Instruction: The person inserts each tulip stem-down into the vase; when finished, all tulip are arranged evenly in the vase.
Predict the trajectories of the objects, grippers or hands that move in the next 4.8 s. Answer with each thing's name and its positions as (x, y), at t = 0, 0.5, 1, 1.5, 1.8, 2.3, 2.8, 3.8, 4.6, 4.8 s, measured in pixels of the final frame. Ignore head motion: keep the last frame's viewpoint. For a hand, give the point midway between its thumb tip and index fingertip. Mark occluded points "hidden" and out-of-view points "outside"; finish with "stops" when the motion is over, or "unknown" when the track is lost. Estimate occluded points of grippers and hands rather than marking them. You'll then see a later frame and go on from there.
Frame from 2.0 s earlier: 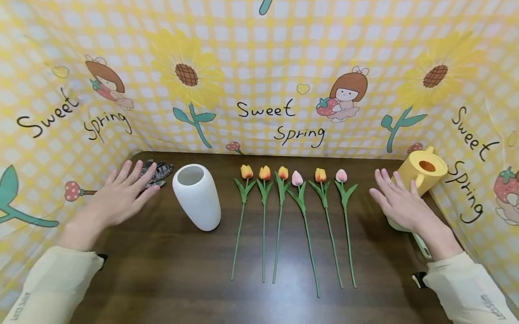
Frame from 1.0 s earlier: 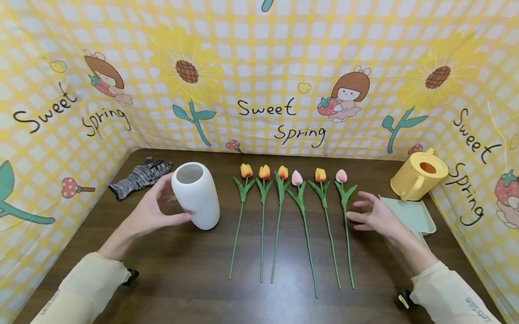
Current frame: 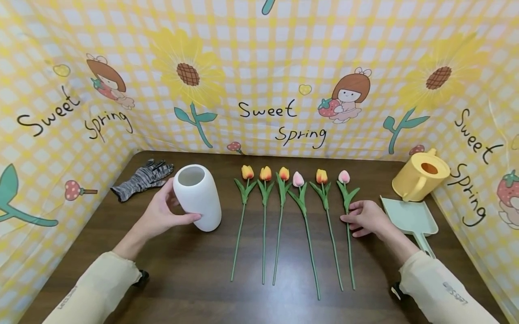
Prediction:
pink tulip: (347, 217) (348, 218) (351, 218) (355, 205) (355, 197) (344, 181) (339, 169) (281, 139) (265, 148) (257, 149)
right hand: (334, 214) (334, 213) (337, 213) (343, 201) (345, 193) (337, 180) (329, 169) (268, 139) (250, 150) (245, 152)

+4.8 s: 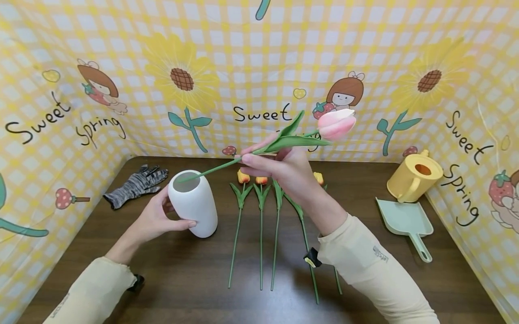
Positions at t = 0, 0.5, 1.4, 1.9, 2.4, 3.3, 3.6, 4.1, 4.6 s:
pink tulip: (253, 154) (226, 154) (186, 154) (178, 157) (171, 162) (166, 166) (166, 172) stops
right hand: (240, 156) (210, 159) (180, 160) (176, 162) (170, 167) (166, 172) (167, 171) (179, 163) (266, 179)

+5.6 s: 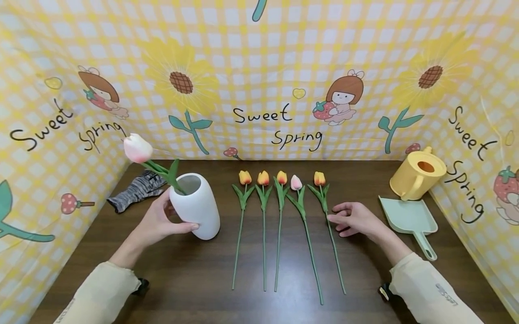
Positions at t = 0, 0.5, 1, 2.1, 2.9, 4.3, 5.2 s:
yellow-orange tulip: (328, 219) (328, 219) (329, 220) (327, 218) (333, 206) (319, 176) (289, 154)
right hand: (320, 212) (317, 216) (316, 217) (316, 216) (322, 201) (315, 172) (272, 153)

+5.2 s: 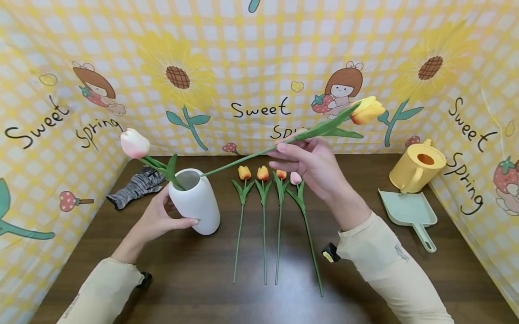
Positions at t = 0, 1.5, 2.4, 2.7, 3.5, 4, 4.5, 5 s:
yellow-orange tulip: (286, 144) (219, 140) (187, 154) (181, 153) (166, 160) (166, 161) (164, 165) (164, 166)
right hand: (270, 147) (206, 148) (177, 157) (173, 157) (162, 166) (161, 168) (164, 166) (191, 151)

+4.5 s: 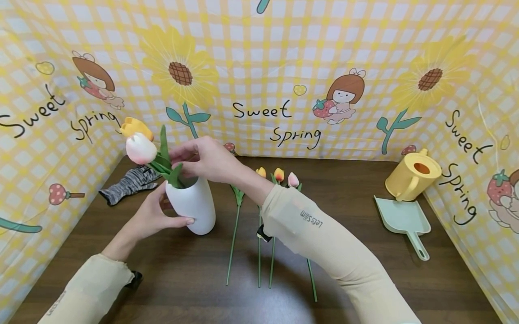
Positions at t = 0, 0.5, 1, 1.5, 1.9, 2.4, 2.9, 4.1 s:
pink tulip: (302, 223) (302, 223) (302, 223) (302, 223) (302, 223) (303, 222) (303, 222) (314, 207)
right hand: (164, 164) (192, 149) (269, 174) (295, 202) (292, 210) (289, 216) (289, 218) (300, 202)

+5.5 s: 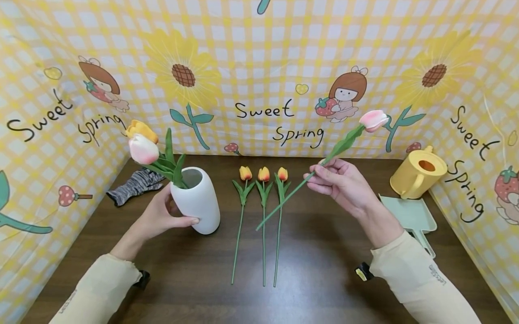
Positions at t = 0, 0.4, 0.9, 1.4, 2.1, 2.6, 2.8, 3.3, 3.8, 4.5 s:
pink tulip: (315, 174) (310, 153) (287, 146) (269, 141) (230, 139) (208, 140) (201, 138) (192, 141) (185, 146) (178, 161)
right hand: (308, 168) (298, 152) (273, 144) (255, 142) (220, 143) (196, 144) (191, 141) (179, 143) (177, 149) (177, 152)

